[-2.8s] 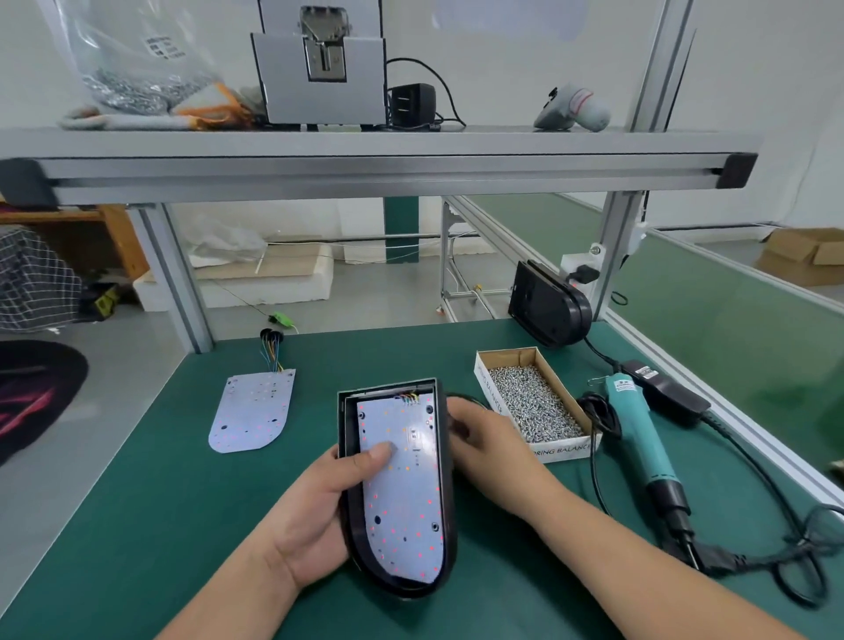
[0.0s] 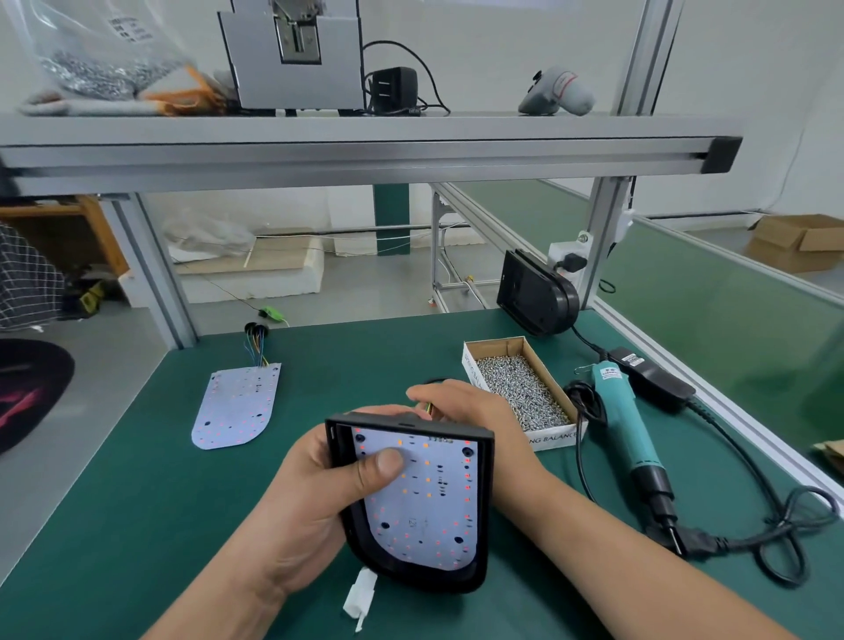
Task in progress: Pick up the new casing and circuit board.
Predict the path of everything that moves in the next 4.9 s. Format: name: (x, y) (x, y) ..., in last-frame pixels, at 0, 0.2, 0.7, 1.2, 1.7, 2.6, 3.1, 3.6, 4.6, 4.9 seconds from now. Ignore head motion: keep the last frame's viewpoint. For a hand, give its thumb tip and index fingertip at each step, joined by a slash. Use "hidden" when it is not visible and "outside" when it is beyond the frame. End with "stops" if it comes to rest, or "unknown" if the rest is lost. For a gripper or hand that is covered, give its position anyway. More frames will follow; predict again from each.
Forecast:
black casing with white LED circuit board and cable: (414, 501) (414, 503) (426, 503) (413, 490) (396, 486) (395, 500) (378, 502) (378, 501) (371, 490) (379, 487)
left hand: (402, 460)/(412, 420) (405, 465)/(406, 410) (415, 469)/(414, 422) (404, 456)/(398, 412) (384, 438)/(374, 398) (372, 432)/(389, 390) (381, 455)/(396, 428) (381, 447)/(391, 408) (384, 450)/(392, 400) (384, 431)/(387, 411)
right hand: (422, 418)/(406, 404) (436, 416)/(417, 400) (448, 414)/(424, 382) (430, 393)/(401, 383) (423, 399)/(401, 399) (409, 411)/(395, 389) (402, 414)/(388, 391) (398, 409)/(384, 382) (395, 415)/(386, 397) (391, 422)/(386, 398)

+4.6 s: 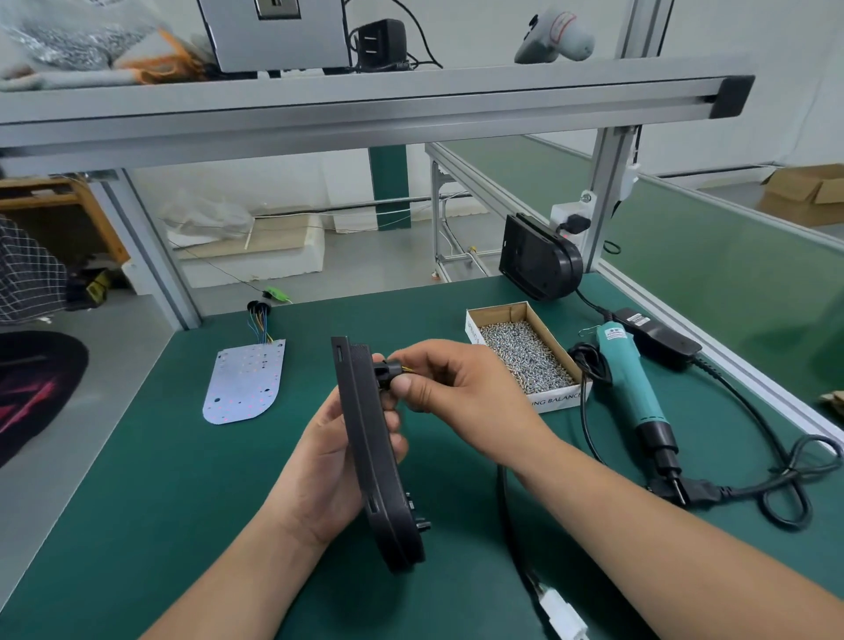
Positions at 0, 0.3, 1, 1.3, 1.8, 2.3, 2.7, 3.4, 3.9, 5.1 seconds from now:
black casing with white LED circuit board and cable: (377, 454) (385, 452) (396, 443) (400, 450) (409, 472) (414, 473) (413, 477) (402, 457) (392, 433) (454, 498)
left hand: (387, 414)/(395, 368) (388, 398)/(391, 379) (370, 385)/(379, 358) (382, 392)/(393, 377) (395, 409)/(409, 397) (396, 411)/(408, 398) (403, 412)/(408, 396) (383, 410)/(394, 403) (366, 388)/(371, 372) (421, 452)/(407, 393)
right hand: (398, 382)/(388, 364) (394, 388)/(388, 366) (400, 383)/(376, 369) (420, 380)/(401, 390) (418, 354)/(419, 388) (417, 352)/(420, 390) (412, 361)/(451, 405) (474, 402)/(464, 421) (455, 440)/(466, 430) (548, 347)/(543, 340)

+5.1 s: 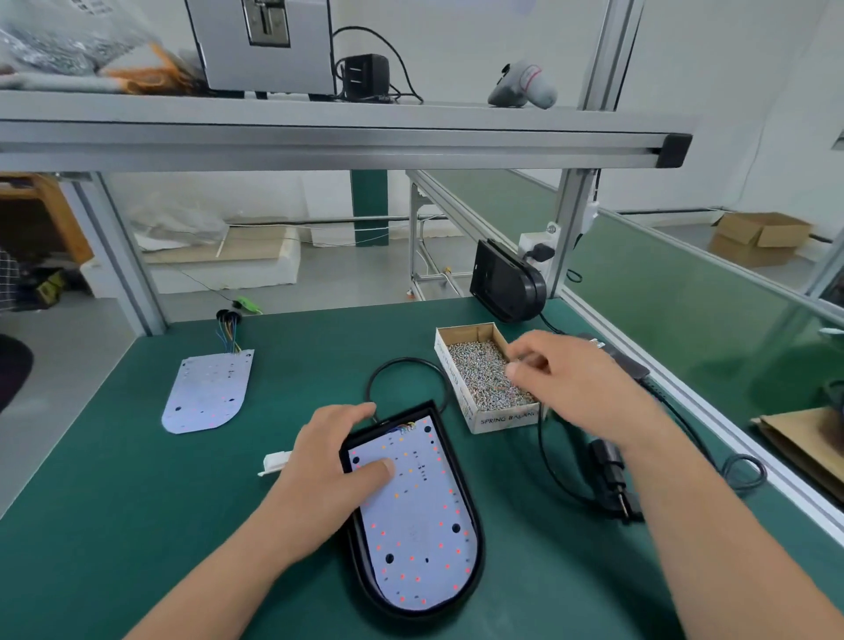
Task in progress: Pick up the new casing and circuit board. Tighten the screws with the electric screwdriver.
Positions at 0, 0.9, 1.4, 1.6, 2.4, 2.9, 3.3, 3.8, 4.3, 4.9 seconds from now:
teal electric screwdriver: (597, 435) (657, 345) (694, 347) (696, 348) (688, 347) (680, 347) (676, 351) (610, 333) (473, 347) (476, 377)
left hand: (384, 464)/(374, 406) (393, 394)/(399, 384) (498, 383)/(490, 391) (502, 396)/(502, 400) (507, 389)/(493, 388) (501, 362)/(493, 372) (468, 318)/(479, 326) (369, 430)/(383, 421) (408, 478)/(403, 470) (415, 483)/(408, 475)
right hand: (509, 366)/(505, 359) (622, 352)/(617, 355) (639, 337)/(618, 333) (641, 340)/(628, 333) (623, 349)/(619, 337) (619, 351)/(617, 339) (658, 336)/(621, 339) (572, 319)/(555, 298) (500, 307)/(485, 304) (490, 324)/(483, 317)

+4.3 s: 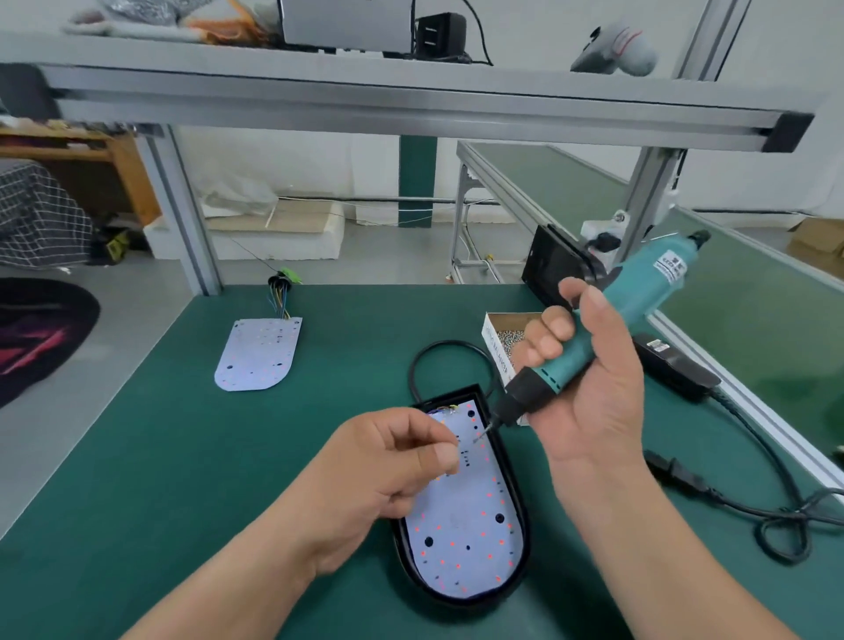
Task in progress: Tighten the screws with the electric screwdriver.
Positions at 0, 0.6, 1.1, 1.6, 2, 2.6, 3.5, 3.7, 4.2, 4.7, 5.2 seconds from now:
teal electric screwdriver: (597, 325) (601, 338) (604, 337) (600, 339) (602, 340) (584, 352) (595, 353) (599, 368) (576, 390) (568, 394) (550, 397)
small silver screw: hidden (463, 453) (464, 452) (462, 454) (460, 455) (449, 440) (469, 454) (479, 487) (475, 532) (474, 539) (472, 543)
left hand: (458, 463)/(453, 454) (463, 469)/(458, 459) (463, 463)/(460, 461) (462, 458)/(465, 443) (458, 460)/(465, 448) (446, 445)/(449, 432) (470, 473)/(452, 419) (470, 470)/(444, 437) (469, 468)/(438, 443) (469, 467)/(437, 456) (447, 466)/(415, 486)
right hand: (575, 292)/(557, 288) (563, 310)/(556, 302) (567, 310)/(559, 301) (563, 312)/(554, 303) (565, 312)/(558, 304) (568, 312)/(549, 320) (570, 313)/(562, 321) (560, 333)/(555, 341) (531, 376)/(526, 371) (509, 393)/(505, 385) (472, 454)/(474, 438)

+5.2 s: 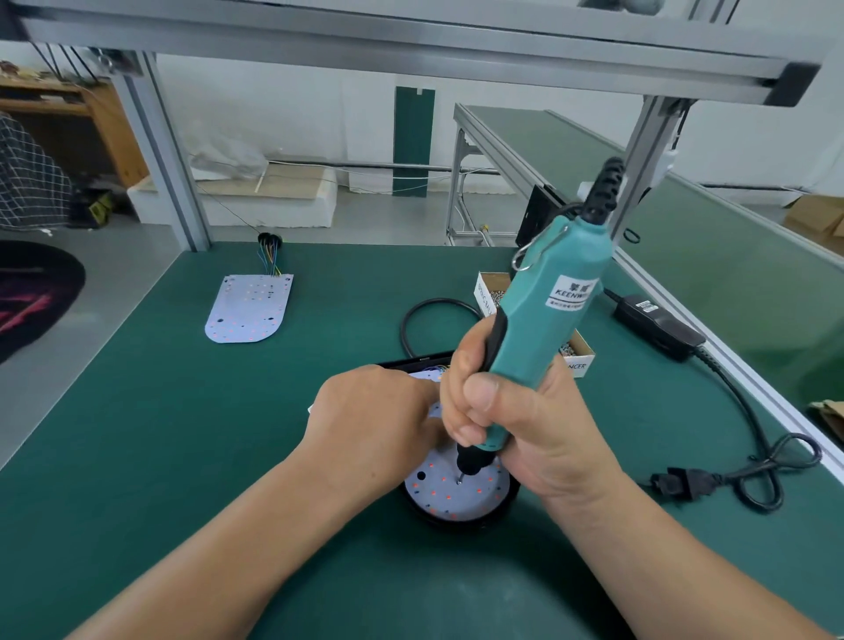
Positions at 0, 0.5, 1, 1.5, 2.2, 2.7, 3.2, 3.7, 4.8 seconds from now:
black casing with white LED circuit board and cable: (448, 446) (448, 446) (460, 435) (483, 429) stops
teal electric screwdriver: (538, 331) (561, 333) (622, 307) (617, 313) (626, 308) (639, 304) (634, 303) (623, 309) (619, 296)
small silver screw: hidden hidden hidden hidden hidden (481, 405) (481, 407) (479, 403) (497, 379)
left hand: (437, 410)/(405, 426) (455, 408)/(418, 403) (406, 357)/(427, 348) (398, 366)/(418, 352) (468, 378)/(484, 370) (470, 408)/(490, 369) (471, 411)/(490, 374) (465, 409)/(492, 370) (500, 464)/(452, 457)
right hand: (460, 388)/(463, 371) (485, 364)/(464, 337) (608, 275)/(593, 276) (598, 279)/(591, 277) (609, 272)/(597, 265) (619, 268)/(606, 262) (603, 275)/(594, 268) (602, 276)/(588, 275) (577, 272)/(582, 276)

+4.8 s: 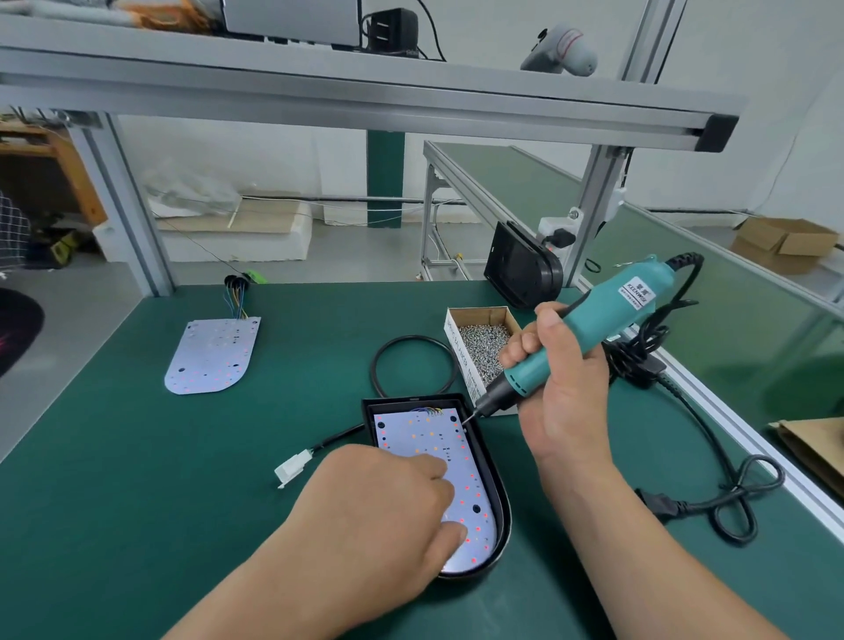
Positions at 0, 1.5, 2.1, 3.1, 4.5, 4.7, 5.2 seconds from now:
teal electric screwdriver: (576, 335) (604, 331) (597, 342) (593, 343) (595, 341) (600, 337) (575, 336)
small silver screw: (464, 422) (456, 426) (451, 439) (448, 444) (466, 422) (468, 417) (466, 429)
left hand: (469, 515)/(421, 508) (450, 447)/(443, 416) (450, 454)/(455, 438) (442, 454)/(454, 449) (429, 439)/(426, 428) (459, 492)/(423, 505) (461, 495)/(413, 500)
right hand: (535, 313)/(540, 316) (566, 304)/(559, 303) (573, 306)/(561, 304) (565, 311)/(556, 309) (573, 307)/(566, 309) (571, 306)/(571, 312) (533, 315)/(538, 320)

